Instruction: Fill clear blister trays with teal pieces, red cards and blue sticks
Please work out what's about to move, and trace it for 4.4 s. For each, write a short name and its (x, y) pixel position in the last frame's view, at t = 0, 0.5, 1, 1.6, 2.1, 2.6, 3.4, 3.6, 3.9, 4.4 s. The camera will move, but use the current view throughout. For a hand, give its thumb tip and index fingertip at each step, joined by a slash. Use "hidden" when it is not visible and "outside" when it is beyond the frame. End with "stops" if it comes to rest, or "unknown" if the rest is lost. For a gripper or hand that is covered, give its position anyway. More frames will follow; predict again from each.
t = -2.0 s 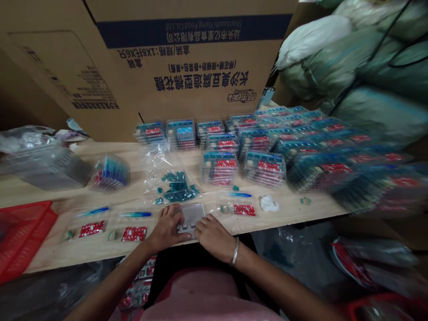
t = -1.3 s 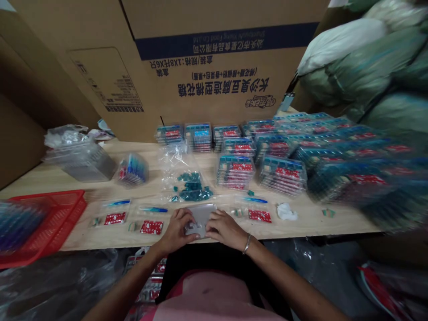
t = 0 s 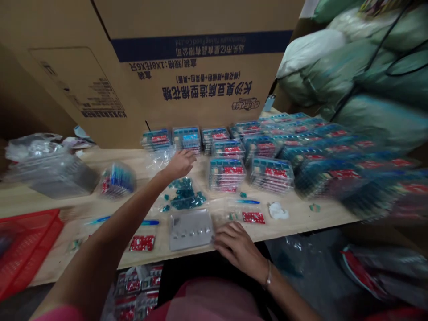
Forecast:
clear plastic bag of teal pieces: (175, 181) (174, 184) (174, 184) (167, 184) (168, 178) (177, 178) (164, 162) (162, 154) (163, 158) (167, 160)
left hand: (192, 169)/(196, 167) (191, 247)/(187, 246) (189, 250)/(186, 232) (130, 189)/(134, 185) (128, 185)/(130, 181) (145, 187)/(152, 183) (138, 180)/(141, 175) (138, 177)/(140, 174) (139, 180)/(140, 175) (147, 178)/(147, 173)
right hand: (215, 246)/(213, 246) (201, 245)/(203, 247) (199, 247)/(200, 246) (183, 189)/(191, 174) (186, 173)/(185, 169) (190, 170)/(193, 165) (184, 162)/(186, 161) (186, 163)/(187, 162) (187, 163)/(188, 164) (162, 177)/(154, 176)

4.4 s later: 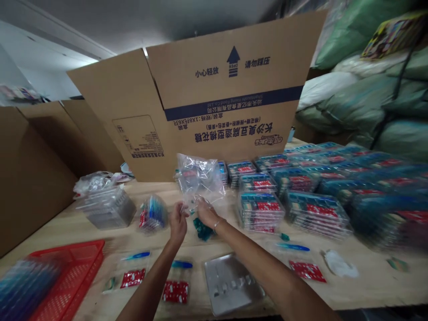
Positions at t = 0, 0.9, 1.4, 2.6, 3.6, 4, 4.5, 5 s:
grey translucent stack of blister trays: (232, 283) (232, 283) (232, 283) (239, 293) (229, 279) (227, 286) (221, 305) outside
clear plastic bag of teal pieces: (201, 192) (197, 199) stops
small teal piece: hidden hidden (233, 235) hidden (296, 249) (295, 253) (251, 266) (205, 280)
small teal piece: hidden hidden hidden (230, 295) (241, 286) (238, 303) hidden hidden
left hand: (184, 210)/(184, 204) (182, 216)/(183, 209) (193, 220)/(196, 214) (234, 302)/(233, 293) (245, 291)/(242, 285) (240, 308)/(239, 302) outside outside
right hand: (196, 209)/(188, 207) (210, 231)/(203, 232) (226, 236)/(221, 234) (275, 272)/(261, 254) (295, 251)/(290, 247) (289, 254)/(284, 250) (224, 281)/(218, 282) (205, 284)/(199, 287)

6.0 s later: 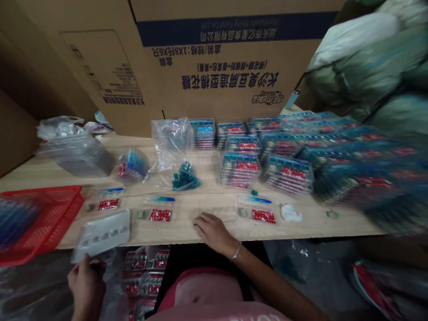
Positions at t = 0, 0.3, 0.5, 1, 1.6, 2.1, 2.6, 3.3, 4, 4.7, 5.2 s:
grey translucent stack of blister trays: (120, 238) (106, 229) stops
clear blister tray: (215, 218) (215, 218) (215, 218) (215, 218) (207, 221) (204, 218) (205, 220) (203, 222) (204, 221) (208, 219) (208, 219)
small teal piece: (206, 211) (215, 208) (195, 214) (188, 217) (190, 216) (190, 216) (190, 216) (190, 221) (192, 221) (195, 216) (195, 216)
small teal piece: (254, 192) (254, 192) (254, 192) (254, 192) (259, 193) (205, 244) (196, 215) (196, 220) (197, 220) (208, 214) (205, 214)
right hand: (198, 227)/(195, 229) (215, 209)/(212, 208) (199, 217)/(197, 218) (193, 221)/(194, 223) (255, 192)/(253, 192) (207, 237)/(204, 238) (201, 216)/(192, 213) (198, 222)/(193, 220) (197, 223)/(197, 222) (208, 217)/(205, 213) (199, 224)/(194, 226)

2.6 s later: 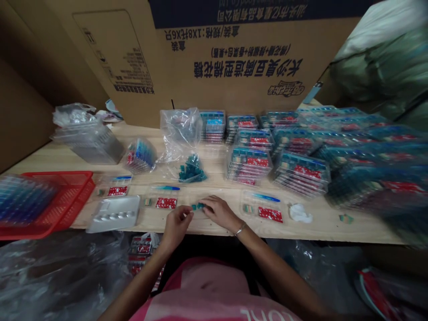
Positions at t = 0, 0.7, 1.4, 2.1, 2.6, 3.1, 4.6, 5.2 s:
small teal piece: (201, 206) (201, 211) (201, 212) (212, 207) (210, 206) stops
small teal piece: hidden hidden hidden hidden (180, 224) (201, 221) (214, 206) hidden
left hand: (194, 212)/(193, 209) (194, 214)/(200, 211) (194, 214)/(199, 210) (190, 216)/(193, 198) (173, 201)/(190, 203) (194, 207)/(199, 204) (186, 164)/(184, 164) (186, 170)/(187, 170)
right hand: (205, 208)/(197, 204) (203, 214)/(197, 211) (201, 215)/(201, 213) (213, 209)/(210, 205) (203, 216)/(199, 217) (202, 226)/(199, 219) (217, 213)/(214, 215) (205, 209)/(201, 212)

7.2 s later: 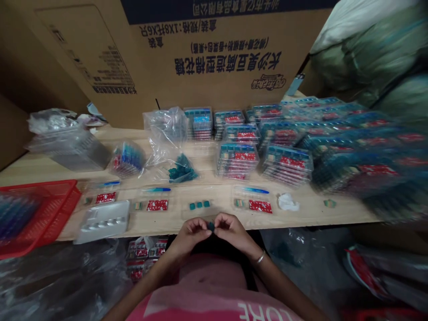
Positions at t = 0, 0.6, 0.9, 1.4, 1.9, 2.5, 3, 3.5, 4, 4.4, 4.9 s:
small teal piece: (211, 226) (211, 213) (211, 208) (212, 200) stops
small teal piece: hidden hidden hidden hidden (188, 198) (213, 195) (216, 200) stops
left hand: (213, 232)/(206, 232) (204, 214)/(205, 212) (200, 216)/(204, 215) (174, 168)/(175, 169) (191, 204)/(185, 196) (183, 216)/(185, 213) (182, 217)/(187, 218) (165, 218)/(169, 213) (159, 223)/(163, 216) (122, 233)/(120, 219) (125, 221)/(120, 210)
right hand: (212, 231)/(216, 229) (213, 207)/(207, 208) (211, 204)/(205, 205) (216, 205)/(210, 201) (190, 201)/(187, 196) (212, 199)/(209, 197) (186, 206)/(185, 208) (191, 205)/(186, 206) (173, 179)/(169, 183) (186, 217)/(181, 219) (190, 217)/(184, 217)

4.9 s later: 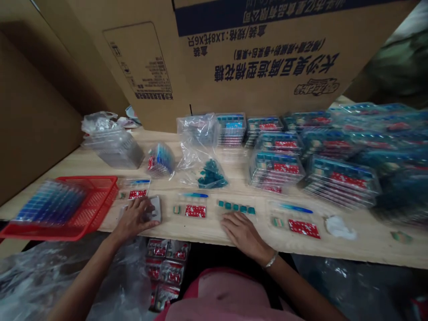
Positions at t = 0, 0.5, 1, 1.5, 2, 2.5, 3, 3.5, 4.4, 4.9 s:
clear blister tray: hidden hidden hidden hidden (131, 197) (199, 231) (197, 227) (197, 223) (199, 224) (201, 223)
small teal piece: hidden hidden hidden hidden hidden hidden hidden (203, 168) (219, 222) hidden
left hand: (157, 220)/(153, 208) (157, 218)/(154, 207) (154, 216)/(153, 205) (151, 221)/(157, 220) (139, 222)/(141, 223) (212, 255)/(214, 246) (213, 249)/(216, 234) (212, 243)/(212, 225) (203, 234)/(203, 231) (203, 232)/(204, 231)
right hand: (224, 227)/(217, 225) (202, 230)/(196, 214) (209, 229)/(203, 216) (210, 229)/(202, 217) (210, 228)/(201, 217) (209, 185)/(203, 187) (206, 169)/(207, 171) (206, 171)/(203, 166) (219, 221)/(215, 222) (215, 228)/(213, 228)

